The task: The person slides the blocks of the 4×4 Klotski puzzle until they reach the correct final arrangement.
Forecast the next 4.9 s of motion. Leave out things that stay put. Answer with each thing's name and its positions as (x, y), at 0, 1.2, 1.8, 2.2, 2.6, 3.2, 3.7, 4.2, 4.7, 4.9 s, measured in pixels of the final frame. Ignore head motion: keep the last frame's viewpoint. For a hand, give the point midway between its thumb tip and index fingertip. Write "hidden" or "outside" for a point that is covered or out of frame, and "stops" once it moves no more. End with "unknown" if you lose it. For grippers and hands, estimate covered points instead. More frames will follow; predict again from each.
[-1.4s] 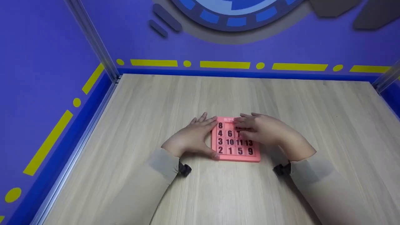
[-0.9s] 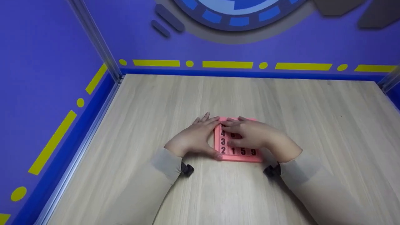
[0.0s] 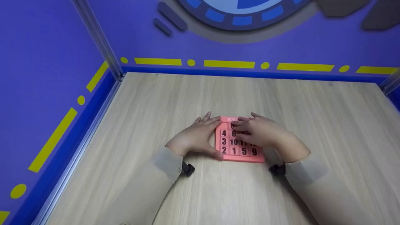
pink number 3 tile: (224, 142) (224, 142) (224, 142) (224, 142) (224, 142) (224, 140) (224, 135) stops
right hand: (236, 135) (230, 142) (230, 139) (229, 137) (232, 143) (231, 153) (232, 148) (232, 145) (234, 159) (233, 165)

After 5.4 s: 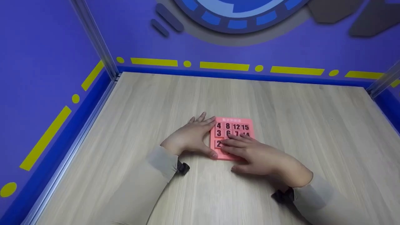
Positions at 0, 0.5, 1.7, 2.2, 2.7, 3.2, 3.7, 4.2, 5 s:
pink number 5 tile: (238, 151) (238, 151) (238, 151) (238, 151) (238, 151) (237, 151) (229, 150) stops
right hand: (228, 160) (227, 158) (233, 163) (232, 166) (240, 159) (245, 163) (240, 167) (245, 163) (255, 165)

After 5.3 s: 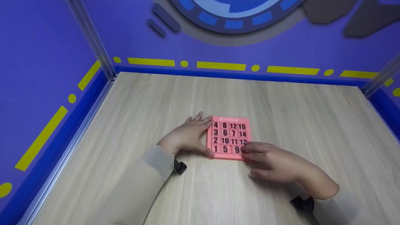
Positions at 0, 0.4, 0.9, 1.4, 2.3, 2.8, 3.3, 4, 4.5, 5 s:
pink number 13 tile: (244, 142) (244, 142) (244, 142) (244, 147) (245, 151) stops
pink number 14 tile: (242, 134) (242, 134) (242, 134) (242, 134) (242, 134) (242, 134) (243, 138) (244, 142) stops
right hand: (248, 165) (247, 161) (250, 155) (250, 158) (250, 152) (249, 149) (249, 151) (248, 153) (247, 136) (245, 138)

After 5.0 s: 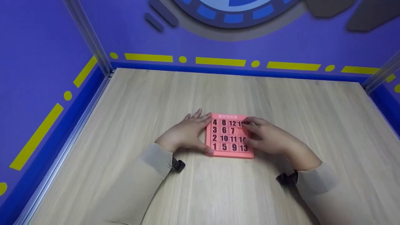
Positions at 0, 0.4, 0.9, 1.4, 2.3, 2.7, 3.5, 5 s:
pink number 12 tile: (233, 123) (233, 123) (233, 123) (233, 123) (242, 124) stops
right hand: (245, 135) (247, 137) (247, 137) (234, 134) (244, 131) (239, 127) (233, 131) (220, 133)

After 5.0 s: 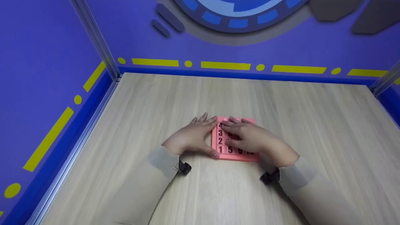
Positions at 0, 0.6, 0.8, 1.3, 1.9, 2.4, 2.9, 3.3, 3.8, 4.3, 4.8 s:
pink number 4 tile: (221, 126) (229, 125) stops
right hand: (226, 136) (234, 134) (235, 134) (232, 137) (228, 142) (227, 139) (227, 140) (227, 138) (229, 152) stops

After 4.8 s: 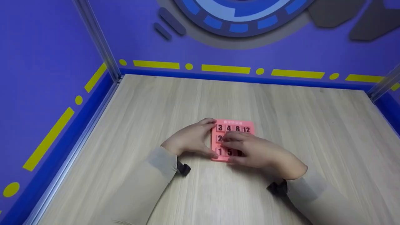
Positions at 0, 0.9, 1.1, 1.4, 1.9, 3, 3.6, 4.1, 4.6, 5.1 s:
pink number 1 tile: (220, 152) (220, 152) (220, 152) (220, 151) (220, 148) (220, 143) stops
pink number 5 tile: (230, 153) (230, 153) hidden hidden hidden (230, 152) (225, 152) (220, 151) stops
right hand: (226, 154) (229, 159) (230, 167) (230, 167) (229, 163) (234, 163) (233, 168) (229, 170) (242, 163) (251, 167)

